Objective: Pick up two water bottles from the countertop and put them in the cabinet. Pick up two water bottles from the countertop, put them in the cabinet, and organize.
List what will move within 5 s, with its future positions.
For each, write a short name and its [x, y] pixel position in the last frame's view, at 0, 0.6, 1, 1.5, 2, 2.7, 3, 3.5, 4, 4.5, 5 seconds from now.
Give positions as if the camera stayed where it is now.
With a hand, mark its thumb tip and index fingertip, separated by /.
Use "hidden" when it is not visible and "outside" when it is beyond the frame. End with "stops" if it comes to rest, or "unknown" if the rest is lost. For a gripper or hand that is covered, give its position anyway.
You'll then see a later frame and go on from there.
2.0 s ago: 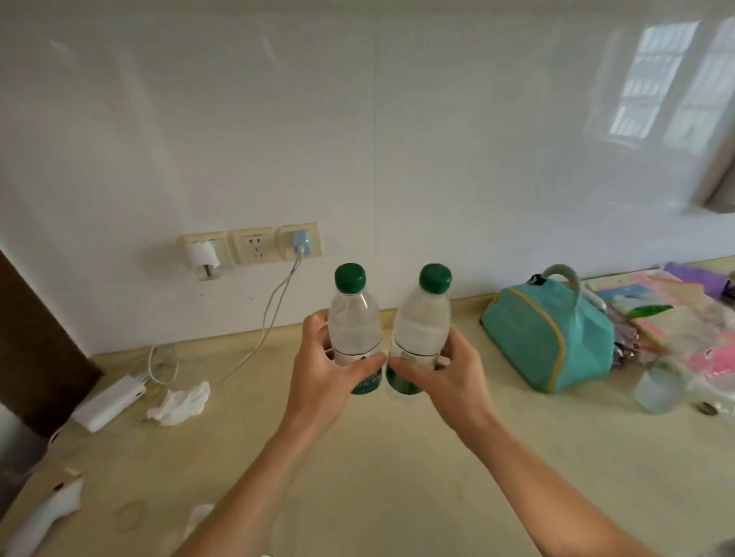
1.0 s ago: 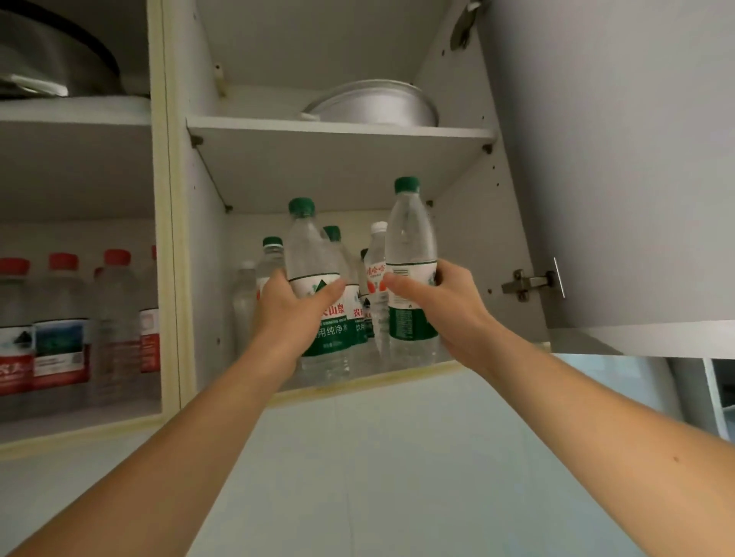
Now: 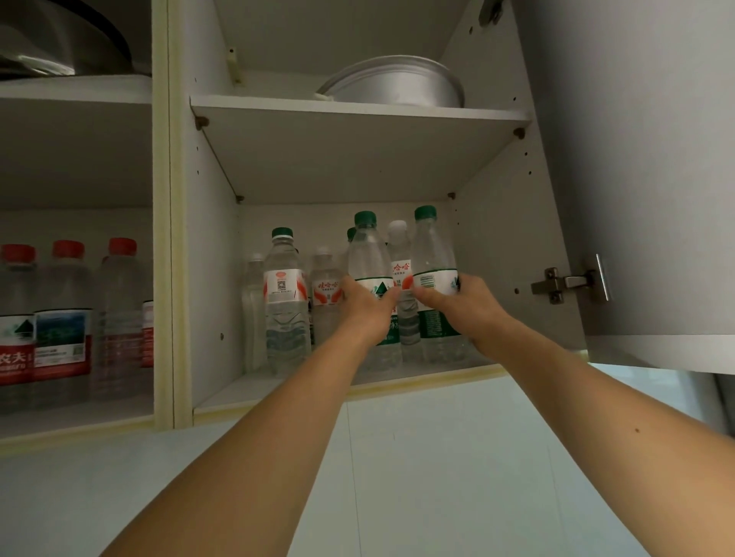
left hand: [396, 284]/[356, 274] [355, 287]/[333, 266] [124, 498]/outside outside outside outside outside outside outside outside outside
right hand: [411, 289]/[421, 285] [381, 303]/[403, 254] outside outside outside outside outside outside outside outside outside

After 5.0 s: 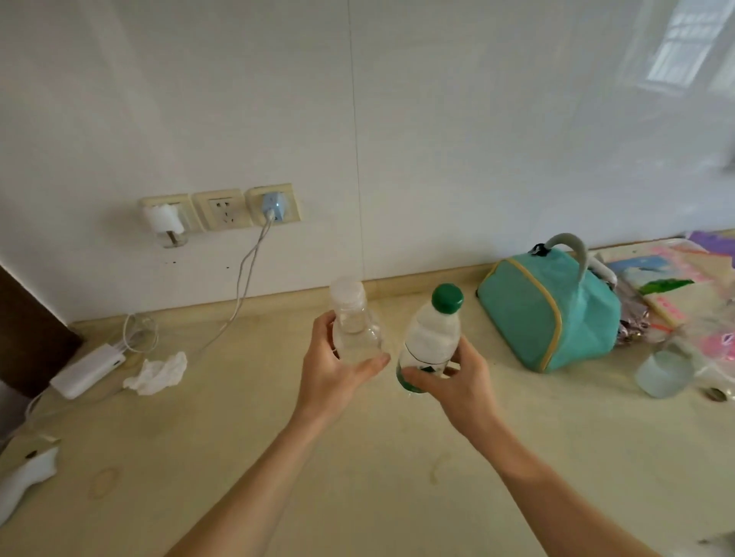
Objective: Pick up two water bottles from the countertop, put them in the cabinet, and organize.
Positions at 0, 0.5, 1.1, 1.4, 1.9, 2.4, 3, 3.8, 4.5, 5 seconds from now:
clear unlabelled bottle with white cap: [355, 325] hidden hidden hidden hidden outside outside stops
green-capped water bottle with green label: [430, 339] outside hidden hidden outside outside outside outside stops
left hand: [390, 357]/[351, 314] outside unknown
right hand: [403, 375]/[425, 342] outside unknown

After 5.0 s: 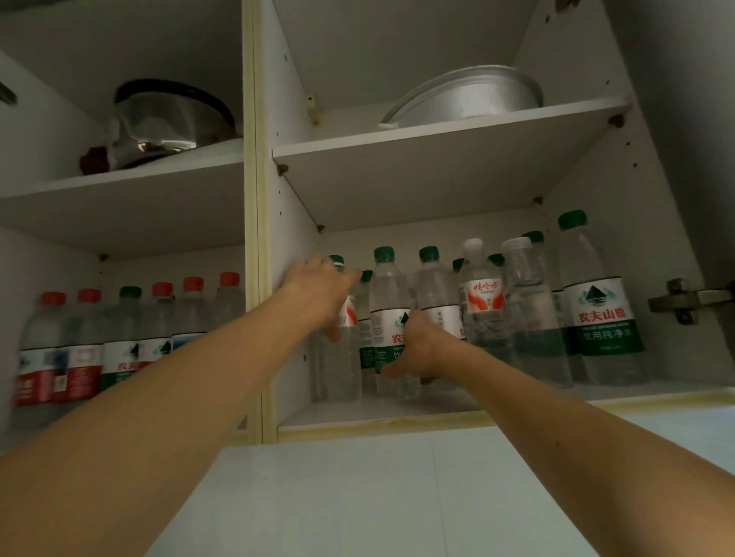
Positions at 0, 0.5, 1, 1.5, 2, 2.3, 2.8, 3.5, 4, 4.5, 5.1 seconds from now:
green-capped water bottle with green label: [393, 324] [370, 327] stops
green-capped bottle with red and white label: [339, 330] [331, 331] [329, 332] [329, 340] [328, 312] stops
green-capped water bottle with green label: [439, 316] [439, 316] [439, 316] [439, 316] [439, 316] [439, 316] [465, 309] [399, 320] [386, 325] [468, 291] [468, 291]
white-capped bottle with red and white label: [485, 308] [485, 308] [485, 308] [485, 308] [485, 308] [485, 308] [492, 309] [445, 316] [439, 318] [456, 306] [456, 306]
left hand: [340, 339]/[354, 272] [344, 338]/[341, 277] [344, 338]/[336, 275] [363, 308]/[339, 267] [438, 259]/[418, 226] [441, 247]/[429, 226] [434, 247]/[429, 249] [405, 254]/[400, 257] [412, 261]/[399, 253] [433, 263]/[423, 240] [563, 313]/[546, 220]
right hand: [385, 372]/[404, 322] [363, 372]/[384, 325] [360, 373]/[378, 331] [394, 321]/[400, 319] [470, 262]/[478, 226] [474, 236]/[480, 212] [465, 249]/[461, 236] [431, 251]/[431, 242] [419, 270]/[426, 235] [449, 254]/[445, 226] [572, 322]/[590, 227]

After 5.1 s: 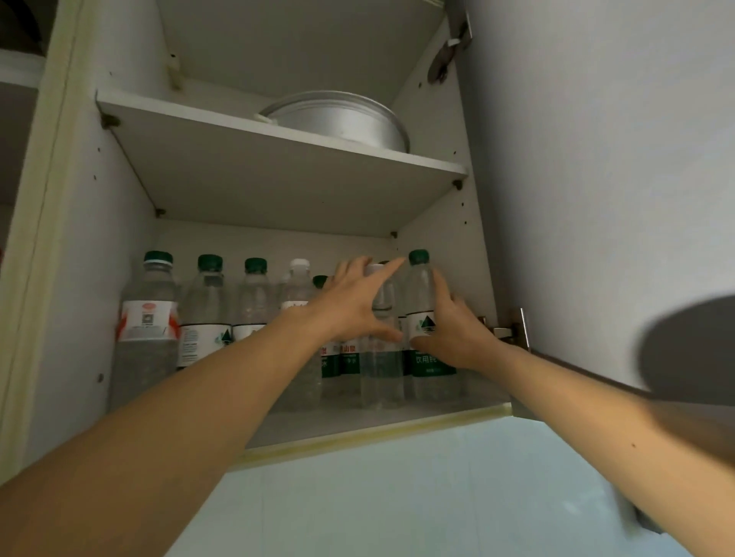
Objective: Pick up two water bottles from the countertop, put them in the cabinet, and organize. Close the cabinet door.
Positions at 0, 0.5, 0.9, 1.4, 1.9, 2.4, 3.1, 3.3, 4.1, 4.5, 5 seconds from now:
clear unlabelled bottle with white cap: [380, 345] [390, 341] [363, 342] [362, 344] [383, 347] stops
green-capped water bottle with green label: [427, 327] [436, 329] [435, 328] [430, 329] [431, 329] [426, 331] [415, 331] [414, 331] [516, 288] stops
grey cabinet door: [614, 207] [614, 207] [614, 207] [614, 207] [614, 207] [614, 207] [614, 207] [614, 207] [614, 207] [614, 207] outside
left hand: [404, 338]/[401, 252] [407, 344]/[391, 265] [370, 340]/[361, 273] [353, 338]/[349, 285] [397, 268]/[381, 245] [388, 268]/[378, 262] [404, 321]/[392, 264] [390, 368]/[389, 280] [531, 261]/[501, 227] outside unknown
right hand: [410, 346]/[432, 265] [410, 342]/[432, 273] [415, 343]/[432, 279] [414, 343]/[431, 278] [416, 343]/[437, 287] [415, 342]/[425, 297] [408, 355]/[418, 330] [409, 364]/[418, 334] [647, 165]/[633, 171] unknown

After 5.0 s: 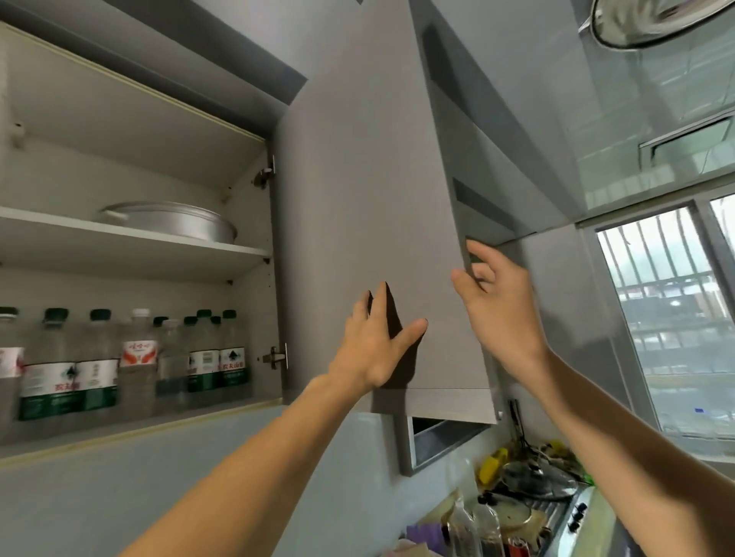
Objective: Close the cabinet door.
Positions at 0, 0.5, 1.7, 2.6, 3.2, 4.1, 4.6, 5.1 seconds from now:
grey cabinet door: [373, 224] [245, 230] [177, 258] [158, 286] [123, 272] stops
left hand: [424, 318]/[381, 278] [159, 273]/[203, 268] outside outside unknown
right hand: [457, 271]/[467, 240] [190, 300]/[183, 262] [71, 412]/[111, 359] [30, 414]/[72, 365] unknown

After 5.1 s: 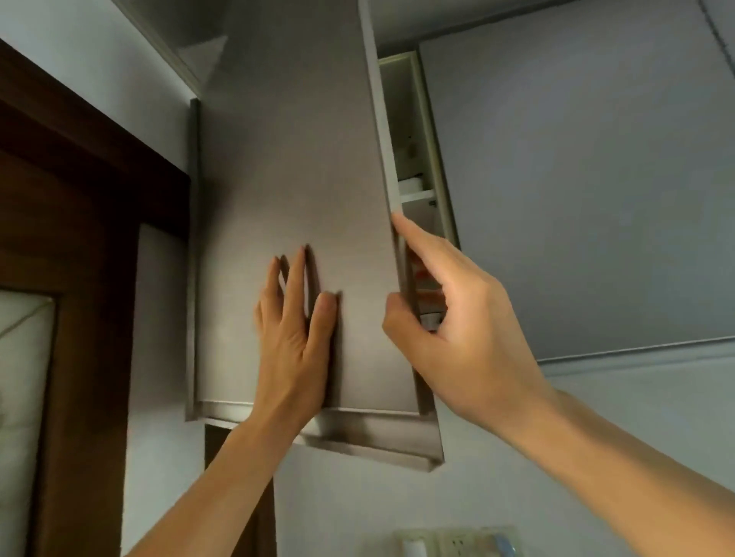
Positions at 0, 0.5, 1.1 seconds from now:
grey cabinet door: [299, 218] [325, 233] [318, 252]
left hand: [331, 294]/[307, 242] [407, 303]/[374, 268] [409, 336]/[384, 304]
right hand: [386, 293]/[388, 214] [451, 318]/[470, 254] [453, 332]/[465, 287]

